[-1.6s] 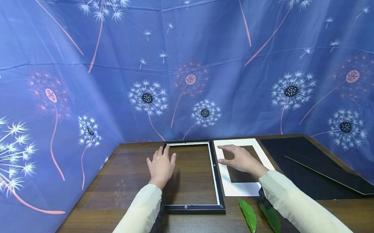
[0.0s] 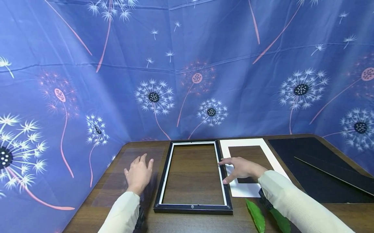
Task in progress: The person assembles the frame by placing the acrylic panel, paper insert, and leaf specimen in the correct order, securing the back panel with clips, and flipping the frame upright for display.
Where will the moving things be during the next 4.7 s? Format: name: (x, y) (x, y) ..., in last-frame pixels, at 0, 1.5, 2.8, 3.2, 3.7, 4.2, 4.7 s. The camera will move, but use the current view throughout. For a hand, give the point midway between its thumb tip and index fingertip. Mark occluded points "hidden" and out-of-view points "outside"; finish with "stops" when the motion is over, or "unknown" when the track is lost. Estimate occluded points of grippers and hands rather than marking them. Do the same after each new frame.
clear acrylic panel: (133, 171) (133, 171) (133, 174) (133, 174) (132, 171) (131, 169) (131, 161)
left hand: (150, 158) (118, 173) (114, 188) (112, 186) (108, 181) (107, 174) (108, 161)

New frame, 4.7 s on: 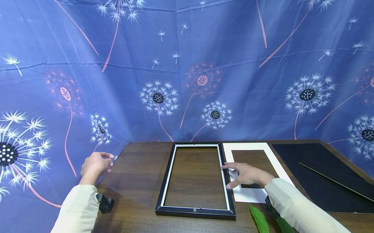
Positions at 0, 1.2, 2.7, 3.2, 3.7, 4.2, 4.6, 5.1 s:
clear acrylic panel: (134, 162) (152, 148) (187, 164) (192, 172) (194, 173) stops
left hand: (110, 161) (125, 148) (165, 169) (169, 174) (171, 177) (172, 177) stops

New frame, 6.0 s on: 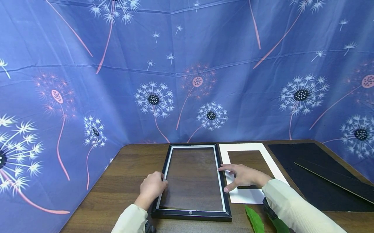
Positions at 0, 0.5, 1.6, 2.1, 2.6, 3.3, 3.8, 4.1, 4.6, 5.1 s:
right hand: (225, 182) (225, 183) (225, 182) (225, 182) (225, 180) (225, 181) (223, 181) (223, 182) (224, 183) (233, 175)

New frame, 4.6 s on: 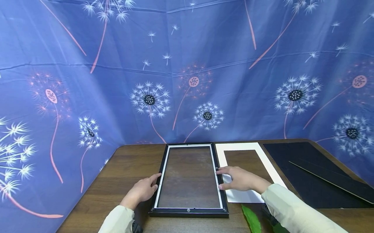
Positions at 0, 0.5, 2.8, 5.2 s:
white paper mat: (247, 168) (247, 168) (247, 168) (254, 164)
right hand: (221, 182) (230, 174) (281, 179) (287, 162)

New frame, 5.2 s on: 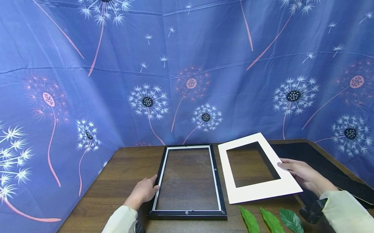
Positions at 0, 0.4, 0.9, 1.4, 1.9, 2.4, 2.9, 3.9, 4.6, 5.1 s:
black picture frame: (188, 178) (189, 178) (193, 179) (196, 179) stops
white paper mat: (252, 165) (255, 159) (249, 154) (236, 160) (226, 164) (219, 166) (217, 168) (203, 170) (195, 171) (195, 172)
left hand: (161, 183) (162, 183) (165, 184) (168, 184) stops
right hand: (286, 163) (286, 157) (281, 153) (267, 155) (256, 158) (248, 160) (245, 164) (232, 168) (225, 170) (224, 170)

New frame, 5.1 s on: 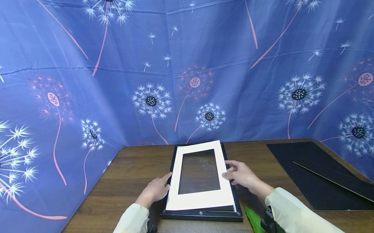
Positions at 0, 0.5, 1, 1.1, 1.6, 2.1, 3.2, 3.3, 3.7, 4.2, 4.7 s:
right hand: (228, 170) (228, 173) (228, 175) (228, 176) (232, 174) (233, 173) (245, 170) (247, 171) (256, 177) (266, 191) (267, 204)

